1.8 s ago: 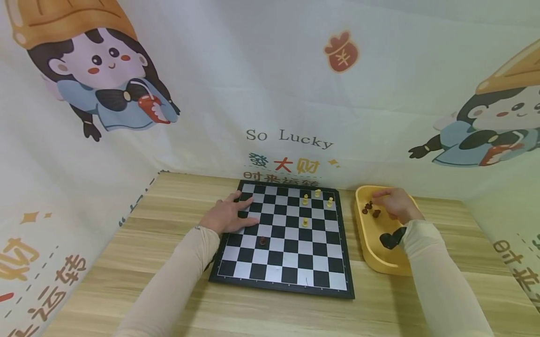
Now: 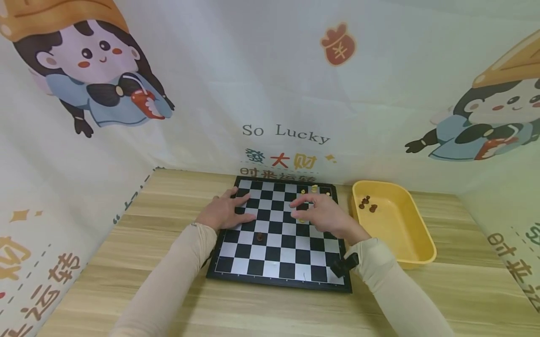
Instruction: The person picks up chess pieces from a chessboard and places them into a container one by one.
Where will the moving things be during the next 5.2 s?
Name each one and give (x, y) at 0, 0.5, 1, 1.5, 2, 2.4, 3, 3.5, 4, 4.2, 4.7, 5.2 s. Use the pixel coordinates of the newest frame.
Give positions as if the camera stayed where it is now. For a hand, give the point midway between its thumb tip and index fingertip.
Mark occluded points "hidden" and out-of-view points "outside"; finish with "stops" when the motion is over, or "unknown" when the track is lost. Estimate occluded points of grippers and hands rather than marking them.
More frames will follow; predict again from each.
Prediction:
dark brown chess piece: (259, 238) (259, 238) (259, 238) (259, 238) (259, 236) (259, 235) (262, 232) (280, 222) (303, 212) (309, 210) (331, 201) (355, 190)
right hand: (283, 207) (266, 220) (252, 230) (251, 233) (251, 232) (251, 232) (253, 229) (271, 222) (292, 210) (298, 208) (318, 199) (340, 189)

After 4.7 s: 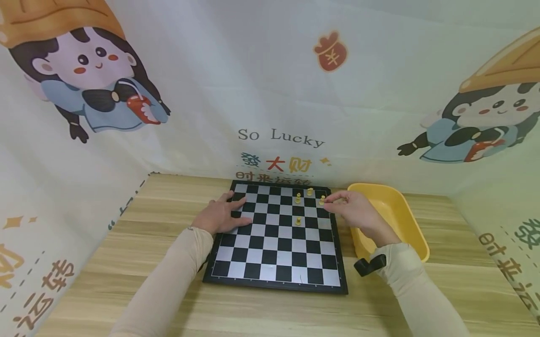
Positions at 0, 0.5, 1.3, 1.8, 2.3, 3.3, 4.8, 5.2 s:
dark brown chess piece: (327, 203) (349, 192) (369, 193) (370, 198) (367, 202) stops
right hand: (313, 202) (335, 192) (353, 190) (355, 196) (354, 198) (343, 185) (288, 207) (285, 213)

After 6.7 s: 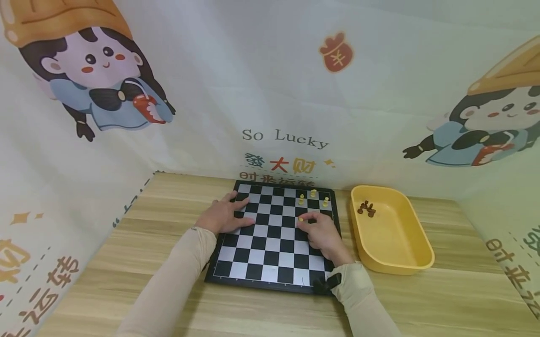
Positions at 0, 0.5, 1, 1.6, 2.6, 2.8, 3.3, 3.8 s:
cream chess pawn: (301, 220) (303, 219) (326, 205) (362, 196) (361, 212) stops
right hand: (289, 217) (291, 214) (314, 202) (348, 191) (349, 209) stops

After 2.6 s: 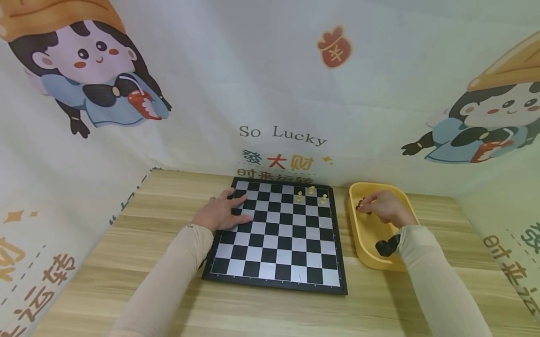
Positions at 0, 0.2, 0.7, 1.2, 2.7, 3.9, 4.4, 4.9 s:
right hand: (347, 206) (347, 207) (347, 209) (349, 205) (317, 188) (314, 196) (314, 194) (312, 190)

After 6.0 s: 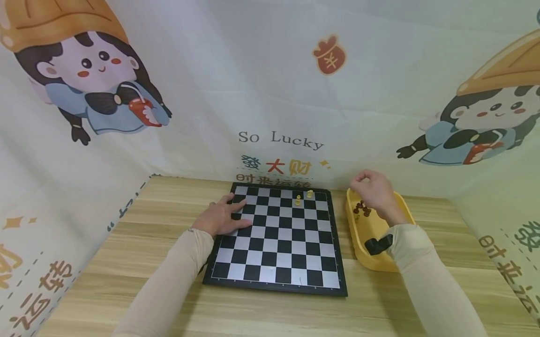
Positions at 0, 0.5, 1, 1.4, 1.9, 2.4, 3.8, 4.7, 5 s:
cream chess pawn: (353, 184) (366, 192) (366, 208) (363, 214) (362, 217) stops
right hand: (341, 184) (350, 192) (351, 205) (349, 211) (349, 214) (349, 212) (328, 189) (308, 184) (306, 185)

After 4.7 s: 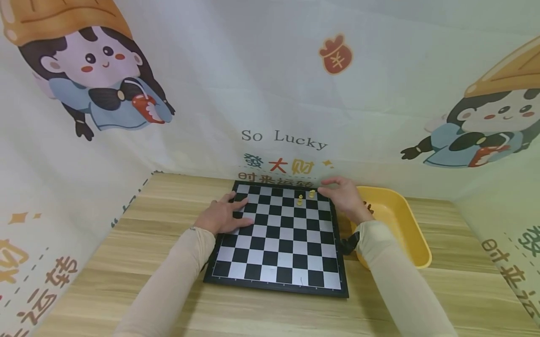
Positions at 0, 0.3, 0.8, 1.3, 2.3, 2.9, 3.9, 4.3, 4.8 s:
tall cream chess piece: (312, 194) (312, 194) (312, 194) (312, 193) (312, 192) (312, 192) (316, 184) (322, 182) (337, 182)
right hand: (311, 184) (308, 185) (305, 185) (302, 188) (301, 190) (301, 191) (306, 184) (311, 182) (325, 183)

